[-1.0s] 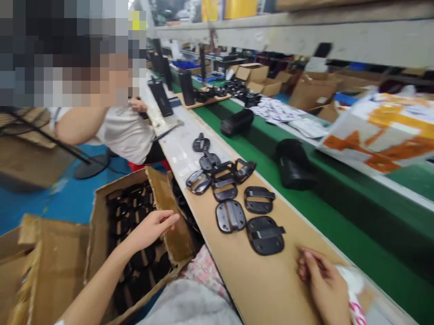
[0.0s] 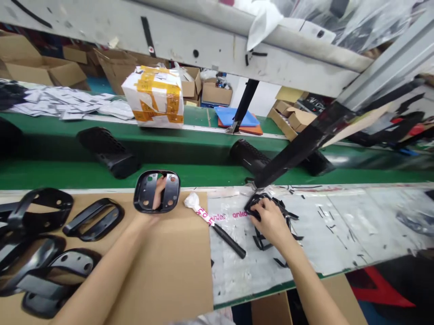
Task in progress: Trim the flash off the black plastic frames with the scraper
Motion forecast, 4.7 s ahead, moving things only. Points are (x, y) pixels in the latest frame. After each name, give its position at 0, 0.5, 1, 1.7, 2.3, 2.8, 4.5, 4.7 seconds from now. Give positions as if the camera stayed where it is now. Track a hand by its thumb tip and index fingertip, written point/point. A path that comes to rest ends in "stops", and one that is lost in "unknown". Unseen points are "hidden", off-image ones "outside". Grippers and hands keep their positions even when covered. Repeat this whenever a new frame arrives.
black plastic slotted frame: (142, 217) (166, 198) (168, 203) (171, 209) (186, 213) (191, 216) (215, 210) (214, 209)
black strap: (252, 209) (226, 190) (163, 203) (167, 206) (184, 214) (188, 217) (196, 199) (195, 198)
right hand: (254, 214)/(252, 209) (232, 191)/(229, 194) (177, 215)/(166, 212) (176, 219)/(166, 212) (193, 201)/(191, 191) (196, 200)/(189, 195) unknown

